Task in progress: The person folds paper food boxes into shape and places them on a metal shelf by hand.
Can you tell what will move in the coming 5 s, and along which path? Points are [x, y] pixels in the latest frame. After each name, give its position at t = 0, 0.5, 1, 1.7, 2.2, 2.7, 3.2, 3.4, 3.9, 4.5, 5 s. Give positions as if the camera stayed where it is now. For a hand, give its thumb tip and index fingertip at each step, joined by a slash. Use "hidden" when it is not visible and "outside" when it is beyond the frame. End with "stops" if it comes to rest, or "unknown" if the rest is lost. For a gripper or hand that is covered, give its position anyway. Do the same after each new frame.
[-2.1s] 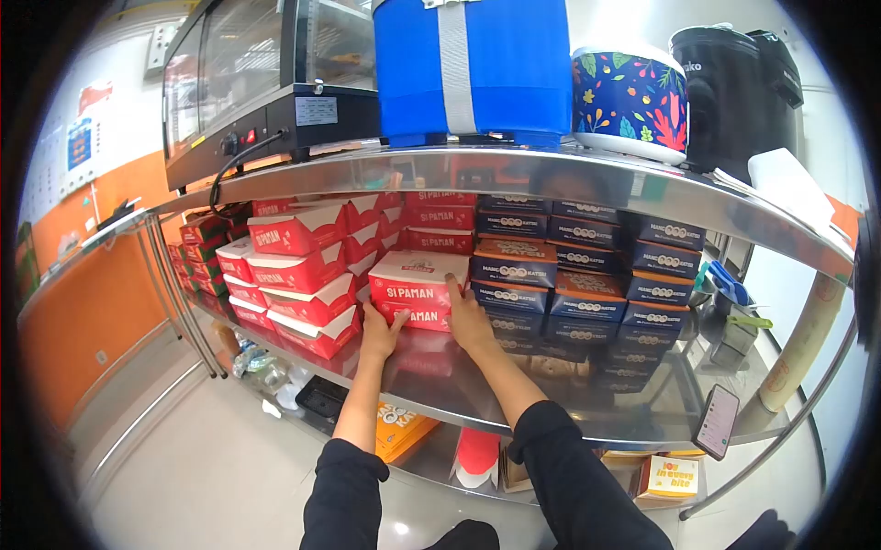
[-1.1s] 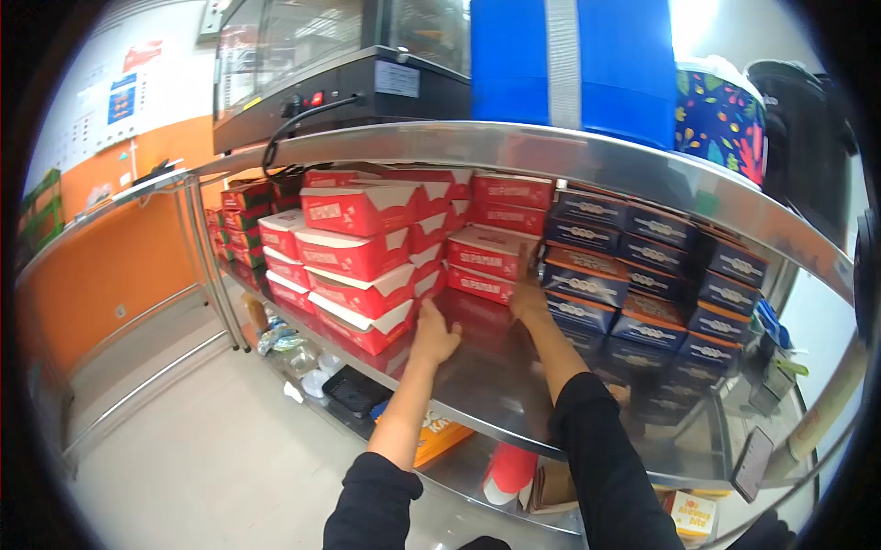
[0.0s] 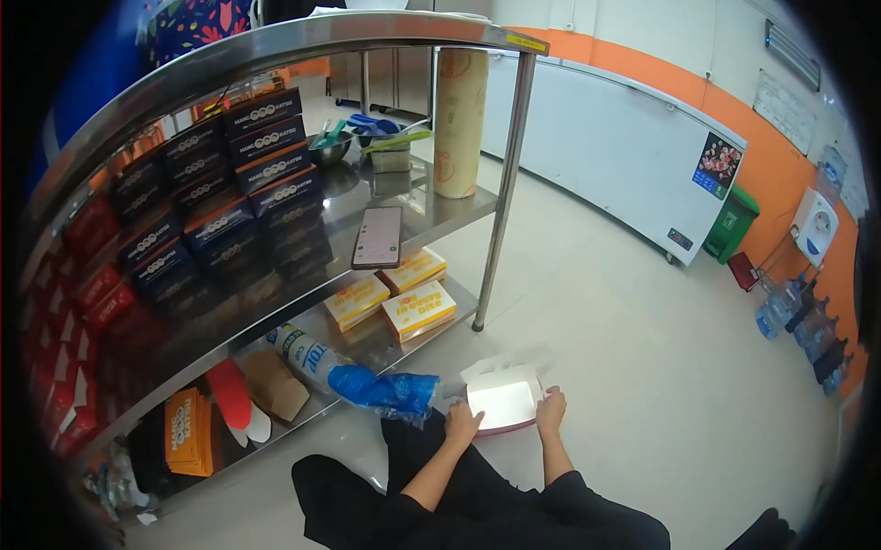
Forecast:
red and white paper food box: [501, 397] [498, 387] [417, 463] [410, 480] [425, 488] [420, 497] [424, 511] [424, 505] [413, 498] [426, 487] [432, 501]
left hand: [476, 408]/[462, 407] [453, 403]/[447, 390] [354, 427]/[341, 407] [359, 462]/[358, 445] [361, 459]/[360, 444] [361, 462]/[361, 456] [380, 497]/[386, 499] [376, 479]/[372, 477] [361, 479]/[364, 476] [379, 487]/[385, 488] [402, 494]/[399, 483]
right hand: [541, 396]/[544, 392] [548, 379]/[553, 374] [491, 397]/[471, 392] [426, 428]/[417, 429] [418, 429]/[406, 418] [415, 434]/[408, 428] [428, 466]/[426, 465] [411, 461]/[402, 458] [438, 445]/[435, 445] [436, 481]/[418, 441] [440, 470]/[445, 464]

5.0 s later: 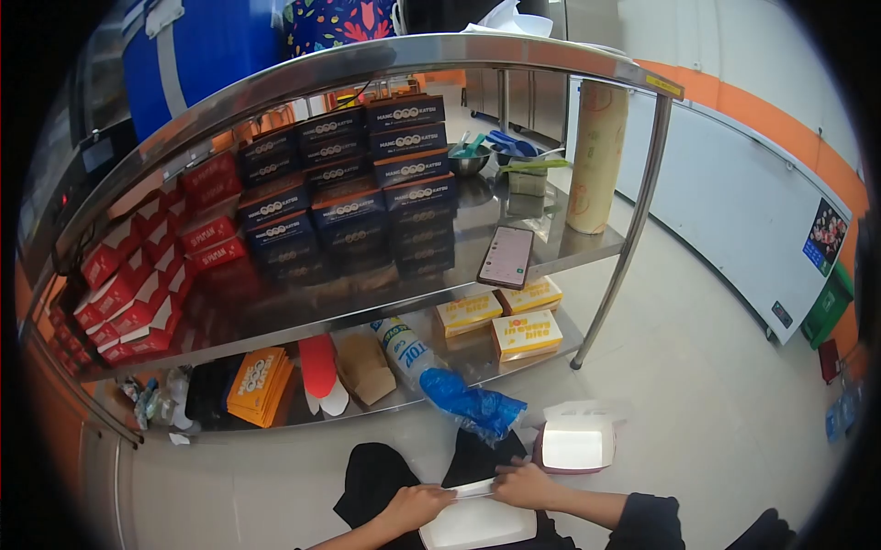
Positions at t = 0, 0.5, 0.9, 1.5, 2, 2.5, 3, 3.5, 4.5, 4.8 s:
red and white paper food box: [476, 518] [479, 473] [489, 450] [492, 467] [499, 469] [494, 477] [493, 479] [495, 479] [498, 451] [465, 335]
left hand: [450, 503]/[451, 493] [434, 452]/[421, 440] [444, 444]/[439, 427] [448, 478]/[443, 475] [443, 472]/[450, 467] [449, 458]/[453, 466] [451, 468]/[449, 463] [448, 472]/[446, 454] [455, 480]/[459, 472] [432, 369]/[428, 354]
right hand: [496, 492]/[502, 488] [537, 441]/[537, 417] [542, 430]/[541, 413] [536, 471]/[546, 455] [554, 462]/[547, 445] [537, 457]/[538, 460] [537, 464]/[539, 459] [532, 493]/[529, 475] [547, 465]/[550, 444] [597, 437]/[599, 430]

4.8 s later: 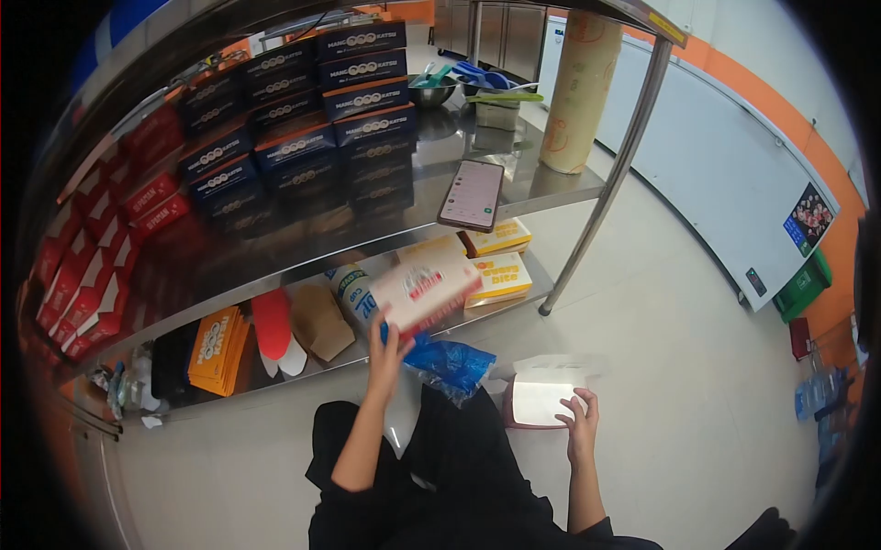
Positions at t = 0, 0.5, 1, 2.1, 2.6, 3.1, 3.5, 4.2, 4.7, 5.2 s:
red and white paper food box: [545, 396] [549, 395] [565, 387] [452, 444] [445, 440] [445, 448] [422, 458] [453, 460] [438, 467] [432, 487]
left hand: [390, 324]/[385, 307] [520, 405]/[508, 403] [520, 407]/[510, 373] [342, 457]/[380, 402] [388, 414]/[376, 398] [391, 428]/[397, 430] [390, 416]/[367, 407] [390, 473]/[412, 461] [367, 461]/[353, 448] [406, 475]/[407, 468]
right hand: [572, 397]/[574, 389] [579, 410]/[587, 406] [608, 397]/[614, 382] [477, 402]/[470, 409] [464, 408]/[463, 383] [458, 412]/[461, 414] [441, 404]/[444, 406] [484, 419]/[472, 404] [462, 472]/[460, 451] [466, 459]/[473, 453]

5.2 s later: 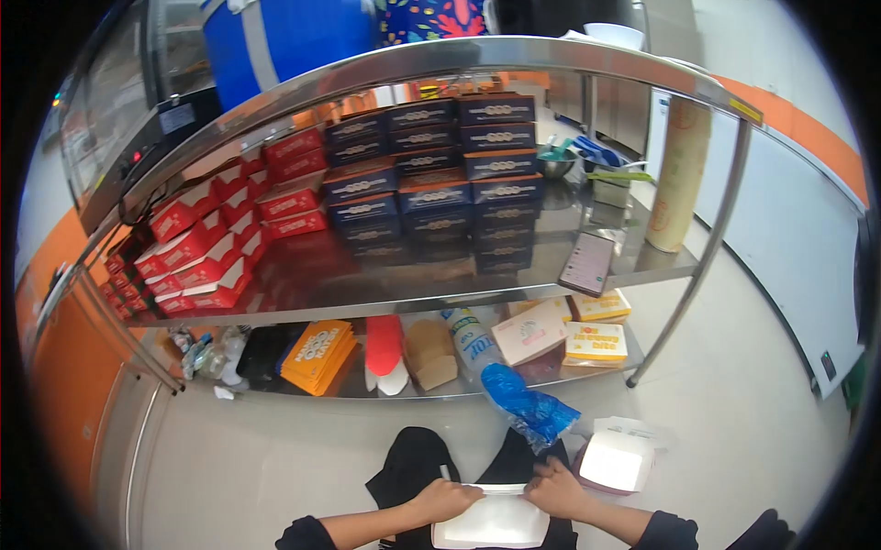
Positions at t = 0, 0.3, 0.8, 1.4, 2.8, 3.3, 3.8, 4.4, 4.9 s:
red and white paper food box: [490, 517] [490, 514] [513, 472] [522, 477] [538, 491] [537, 485] [542, 463] [534, 444] [526, 315]
left hand: [473, 498]/[475, 492] [475, 477]/[461, 471] [463, 449]/[458, 434] [472, 481]/[468, 476] [491, 480]/[495, 471] [493, 493]/[493, 469] [499, 469]/[502, 461] [481, 468]/[478, 439] [488, 330]/[485, 324]
right hand: [530, 497]/[538, 493] [538, 476]/[558, 480] [577, 448]/[575, 444] [573, 489]/[576, 474] [576, 481]/[572, 480] [573, 489]/[578, 470] [584, 475]/[572, 476] [581, 465]/[589, 434] [639, 462]/[641, 454]

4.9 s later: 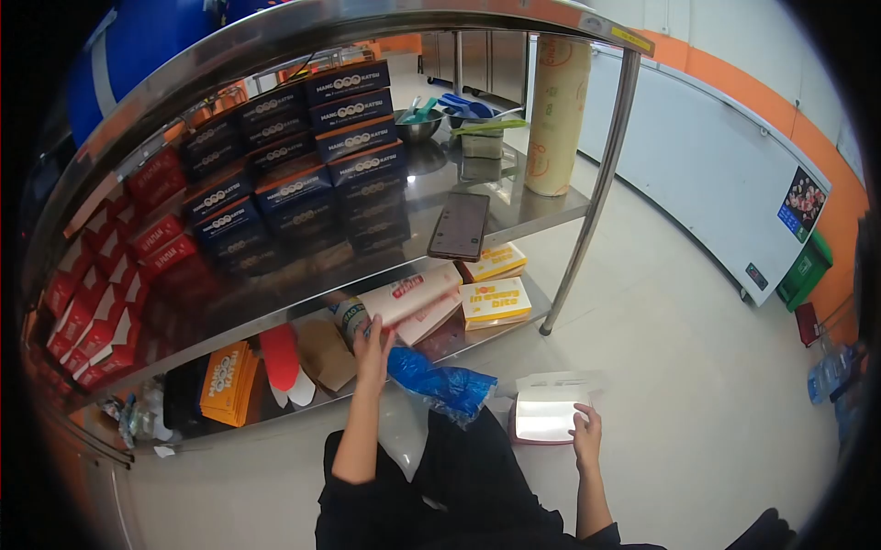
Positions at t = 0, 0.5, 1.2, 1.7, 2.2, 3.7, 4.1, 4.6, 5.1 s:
red and white paper food box: [407, 293] [428, 301] [436, 298] stops
red and white paper food box: [549, 412] [549, 412] [549, 412] [561, 412] [492, 455] [481, 477] [479, 483] stops
left hand: [372, 319]/[370, 312] [393, 304]/[399, 309] [460, 383]/[456, 371] [489, 444]/[488, 436] [448, 443]/[450, 430] [430, 464]/[430, 439] [452, 458]/[448, 438] [434, 447]/[436, 438] [432, 430]/[427, 431]
right hand: [574, 413]/[574, 404] [590, 419]/[594, 411] [583, 432]/[591, 423] [612, 411]/[610, 414] [548, 441]/[536, 427] [509, 442]/[503, 452] [506, 440]/[499, 431] [499, 437]/[496, 434] [497, 412]/[495, 417]

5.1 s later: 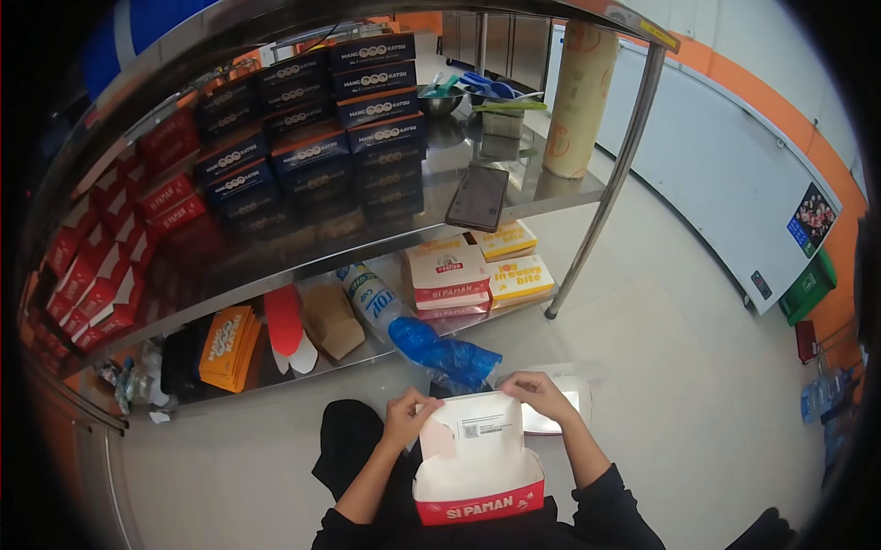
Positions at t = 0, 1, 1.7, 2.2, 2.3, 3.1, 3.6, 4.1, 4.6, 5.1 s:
red and white paper food box: [476, 461] [489, 473] [477, 471] [467, 469] [467, 469] [468, 470] [457, 444] [460, 441] [461, 447] [471, 455]
left hand: [435, 402]/[430, 402] [467, 446]/[451, 443] [445, 449]/[439, 448] [428, 486]/[430, 454] [430, 483]/[429, 451] [440, 455]/[424, 456] [394, 416]/[388, 402] [399, 460]/[396, 458] [419, 469]/[409, 450] [414, 471]/[413, 450]
right hand: [503, 386]/[500, 392] [503, 434]/[500, 431] [512, 430]/[500, 424] [520, 431]/[498, 417] [502, 442]/[496, 412] [495, 413]/[505, 399] [488, 373]/[495, 379] [523, 421]/[522, 412] [516, 442]/[516, 410] [522, 441]/[514, 426]

